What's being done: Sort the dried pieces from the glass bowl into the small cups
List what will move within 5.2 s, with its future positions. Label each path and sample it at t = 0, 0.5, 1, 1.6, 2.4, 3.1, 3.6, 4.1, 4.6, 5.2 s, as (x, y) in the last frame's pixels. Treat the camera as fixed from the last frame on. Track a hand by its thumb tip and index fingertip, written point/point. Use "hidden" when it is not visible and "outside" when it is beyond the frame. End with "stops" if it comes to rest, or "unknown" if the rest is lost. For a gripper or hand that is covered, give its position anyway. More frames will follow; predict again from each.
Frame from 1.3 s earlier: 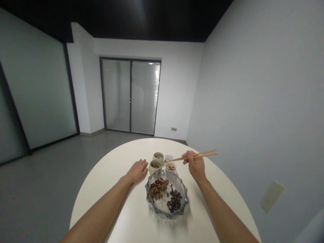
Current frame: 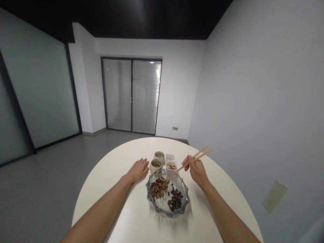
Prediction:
pair of wooden chopsticks: (189, 162) (185, 171) (185, 172) (183, 172) (184, 170) (192, 162) (179, 148) (178, 151) (192, 161) (192, 171)
right hand: (188, 155)/(181, 166) (181, 163)/(179, 175) (178, 166)/(177, 177) (178, 167)/(177, 176) (179, 166)/(177, 174) (186, 157)/(181, 165) (174, 144)/(172, 152) (173, 148)/(171, 152) (184, 157)/(181, 166) (188, 163)/(185, 174)

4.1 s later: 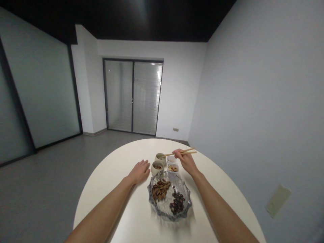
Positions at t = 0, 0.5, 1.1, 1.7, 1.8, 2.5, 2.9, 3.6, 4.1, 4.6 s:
pair of wooden chopsticks: (180, 153) (194, 164) (195, 174) (191, 176) (191, 176) (195, 166) (184, 152) (182, 156) (190, 169) (179, 176)
right hand: (175, 150)/(173, 154) (187, 160)/(183, 168) (191, 165)/(188, 177) (187, 168)/(184, 180) (186, 168)/(184, 180) (190, 160)/(184, 168) (180, 147)/(176, 154) (175, 153)/(173, 157) (187, 162)/(181, 171) (175, 173)/(171, 180)

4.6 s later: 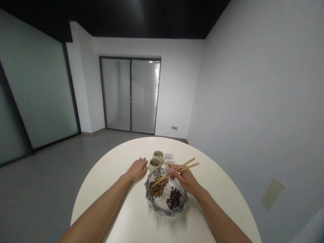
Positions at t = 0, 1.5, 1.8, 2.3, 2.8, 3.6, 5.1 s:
pair of wooden chopsticks: (175, 172) (183, 163) (183, 167) (181, 168) (177, 172) (182, 167) (179, 170)
right hand: (170, 169)/(168, 176) (180, 158)/(175, 163) (181, 159)/(176, 169) (176, 163)/(174, 172) (174, 166)/(172, 175) (177, 163)/(174, 170) (174, 166)/(170, 174)

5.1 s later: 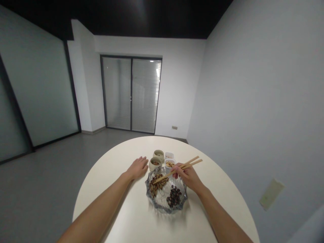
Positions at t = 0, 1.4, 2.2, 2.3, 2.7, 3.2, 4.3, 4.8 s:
pair of wooden chopsticks: (179, 169) (191, 162) (184, 167) (183, 167) (182, 167) (182, 167) (183, 165) (181, 164)
right hand: (174, 166)/(171, 173) (188, 156)/(182, 164) (179, 163)/(178, 171) (179, 163)/(177, 171) (177, 164)/(176, 171) (177, 164)/(177, 174) (179, 160)/(174, 163) (177, 160)/(173, 163)

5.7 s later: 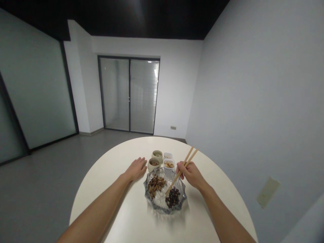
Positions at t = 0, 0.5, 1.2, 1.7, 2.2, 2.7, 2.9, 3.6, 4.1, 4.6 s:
pair of wooden chopsticks: (181, 170) (183, 169) (183, 170) (184, 168) (185, 153) (176, 149) (177, 152) (184, 167) (185, 169) (187, 168)
right hand: (177, 162)/(176, 174) (179, 160)/(179, 172) (179, 162)/(179, 173) (181, 159)/(180, 171) (182, 147)/(178, 155) (171, 146)/(169, 153) (173, 148)/(170, 153) (180, 159)/(179, 170) (180, 160)/(180, 172) (181, 160)/(181, 173)

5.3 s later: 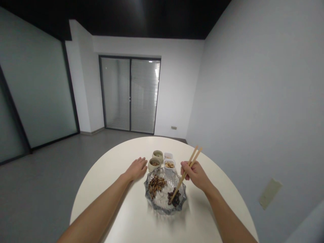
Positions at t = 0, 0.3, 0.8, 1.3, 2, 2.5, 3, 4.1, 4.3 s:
pair of wooden chopsticks: (186, 173) (184, 172) (185, 170) (186, 168) (191, 168) (188, 167) (190, 167) (187, 169) (185, 169)

